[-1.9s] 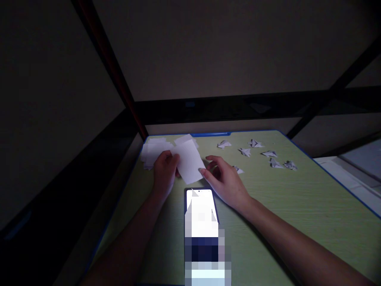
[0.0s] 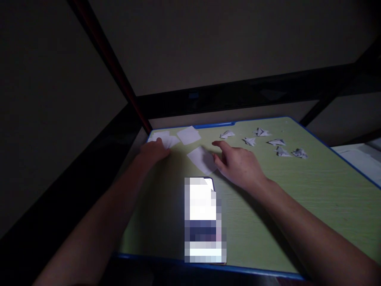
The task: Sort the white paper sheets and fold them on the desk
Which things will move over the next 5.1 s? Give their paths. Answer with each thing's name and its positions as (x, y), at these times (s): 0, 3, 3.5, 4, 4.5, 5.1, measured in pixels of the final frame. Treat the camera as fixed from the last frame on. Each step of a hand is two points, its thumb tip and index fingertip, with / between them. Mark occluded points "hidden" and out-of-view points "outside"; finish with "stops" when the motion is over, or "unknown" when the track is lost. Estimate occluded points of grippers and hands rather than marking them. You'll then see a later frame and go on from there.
thick stack of white paper: (163, 141) (157, 148) (161, 157) (160, 162) (135, 150) (135, 149)
white paper sheet: hidden hidden hidden (155, 156) (156, 161) (165, 162)
left hand: (170, 151)/(160, 145) (159, 161)/(155, 156) (161, 165)/(150, 155) (157, 166)/(158, 162) (133, 160)/(129, 158) (134, 158)/(129, 155)
right hand: (215, 155)/(213, 145) (157, 127)/(164, 132) (165, 130)/(170, 139) (161, 134)/(166, 146) (165, 165)/(166, 156) (175, 155)/(175, 156)

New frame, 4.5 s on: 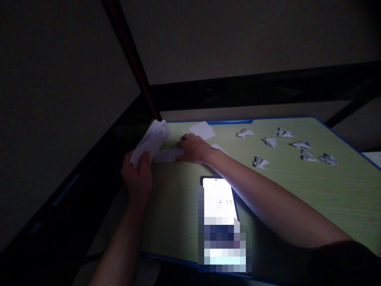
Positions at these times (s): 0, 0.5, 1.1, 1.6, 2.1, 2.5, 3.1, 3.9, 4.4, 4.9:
thick stack of white paper: (150, 143) (148, 142) (167, 154) (172, 152) (170, 151) (171, 153) (172, 153) (174, 151) (173, 148) (172, 146)
white paper sheet: (169, 156) (181, 157) hidden hidden hidden hidden hidden hidden hidden hidden
left hand: (147, 153)/(141, 151) (147, 151)/(141, 148) (166, 160)/(160, 153) (168, 163)/(160, 150) (163, 164)/(155, 148) (165, 163)/(158, 147) (166, 161)/(161, 149) (167, 159)/(161, 151) (166, 157)/(159, 149) (165, 156)/(156, 148)
right hand: (176, 160)/(178, 151) (189, 151)/(189, 151) (178, 150)/(173, 150) (178, 152)/(181, 125) (179, 154)/(176, 131) (175, 147)/(175, 136) (177, 139)/(179, 145) (194, 142)/(192, 140) (193, 143)/(186, 138) (190, 139)/(185, 132)

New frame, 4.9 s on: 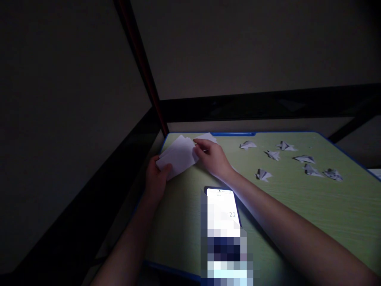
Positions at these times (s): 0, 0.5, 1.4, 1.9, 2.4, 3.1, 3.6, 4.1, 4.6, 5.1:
thick stack of white paper: (178, 156) (176, 157) (181, 161) (181, 162) (183, 163) (183, 163) (183, 163) (183, 164) (183, 162) (178, 146)
thin bunch of white paper sheets: hidden hidden hidden hidden hidden (195, 155) (200, 151) (217, 122) (221, 121) (226, 121)
left hand: (171, 165)/(163, 157) (170, 165)/(163, 157) (174, 170)/(168, 156) (174, 169)/(167, 159) (177, 168)/(172, 160) (177, 168)/(172, 161) (179, 169)/(175, 161) (179, 169)/(176, 165) (180, 169)/(173, 159) (172, 153)/(176, 150)
right hand: (196, 149)/(190, 142) (195, 153)/(188, 146) (191, 167)/(189, 148) (195, 165)/(191, 150) unknown

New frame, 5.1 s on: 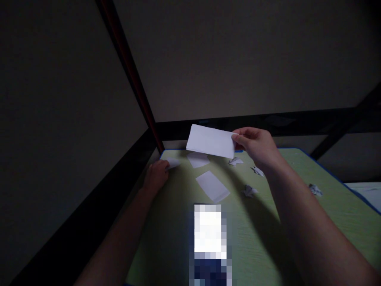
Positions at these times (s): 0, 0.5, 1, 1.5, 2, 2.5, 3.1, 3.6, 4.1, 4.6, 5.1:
thick stack of white paper: (171, 163) (168, 172) stops
thin bunch of white paper sheets: (211, 141) (190, 156) (181, 180) (181, 179) (184, 180) (184, 179) (205, 207) (212, 191) (214, 200) (228, 219) (220, 209)
left hand: (166, 170)/(170, 166) (188, 168)/(185, 153) (175, 165)/(191, 163) (189, 174)/(191, 168) (192, 177)/(193, 174) (192, 178)/(195, 177) (208, 199)/(229, 212) (208, 195)/(227, 201) (208, 200)/(235, 213) (219, 210)/(259, 251) (210, 207)/(245, 232)
right hand: (231, 135)/(231, 135) (211, 153)/(212, 153) (221, 179)/(218, 179) (228, 178)/(228, 177) (231, 177)/(230, 176) (228, 180)/(227, 178) (218, 183)/(220, 187) (230, 175)/(233, 179) (238, 182)/(228, 165) (259, 211)/(220, 168) (238, 187)/(221, 164)

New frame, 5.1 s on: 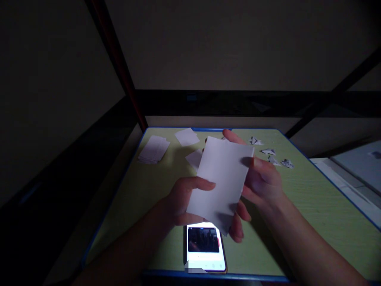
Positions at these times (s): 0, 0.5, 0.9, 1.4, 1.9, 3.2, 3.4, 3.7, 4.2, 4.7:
white paper sheet: (194, 160) (194, 160) (194, 160) (194, 160) (194, 160) (194, 160) (194, 160) (194, 160) (198, 161) (187, 151)
thin bunch of white paper sheets: (220, 184) (216, 179) (210, 177) (209, 177) (209, 176) (218, 150) (211, 149) (207, 151) (151, 123) (121, 112)
left hand: (208, 183)/(247, 204) (211, 175)/(237, 186) (212, 174)/(231, 184) (211, 172)/(225, 183) (209, 169)/(228, 183) (204, 163)/(207, 154) (194, 157)/(194, 153) (189, 157)/(190, 152) (138, 137)/(136, 134) (105, 135)/(104, 132)
right hand: (245, 158)/(220, 137) (238, 153)/(225, 142) (228, 152)/(219, 145) (225, 154)/(217, 148) (224, 154)/(218, 147) (239, 144)/(242, 156) (228, 152)/(229, 142) (225, 151)/(223, 142) (201, 172)/(211, 164) (194, 154)/(195, 151)

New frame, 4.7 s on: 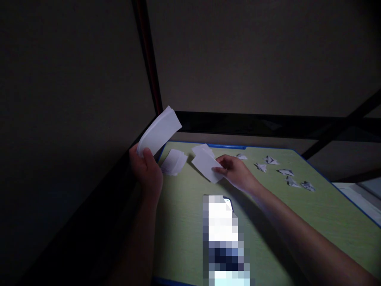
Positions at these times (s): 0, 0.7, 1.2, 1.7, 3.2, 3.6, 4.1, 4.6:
white paper sheet: (208, 166) (188, 164) (174, 162) stops
thin bunch of white paper sheets: (159, 131) (188, 145) (210, 165) (211, 171) stops
left hand: (146, 148)/(144, 146) (175, 154)/(175, 152) (200, 166)/(200, 164) (200, 163)/(201, 167) (205, 165)/(203, 170) (207, 176)/(203, 171) (204, 172)/(201, 170) (202, 165)/(201, 170)
right hand: (213, 169)/(214, 167) (216, 145)/(209, 144) (226, 150)/(223, 159) (225, 158)/(224, 161) (225, 161)/(223, 159) (228, 160)/(226, 159) (225, 161)/(225, 159) (225, 161)/(223, 159)

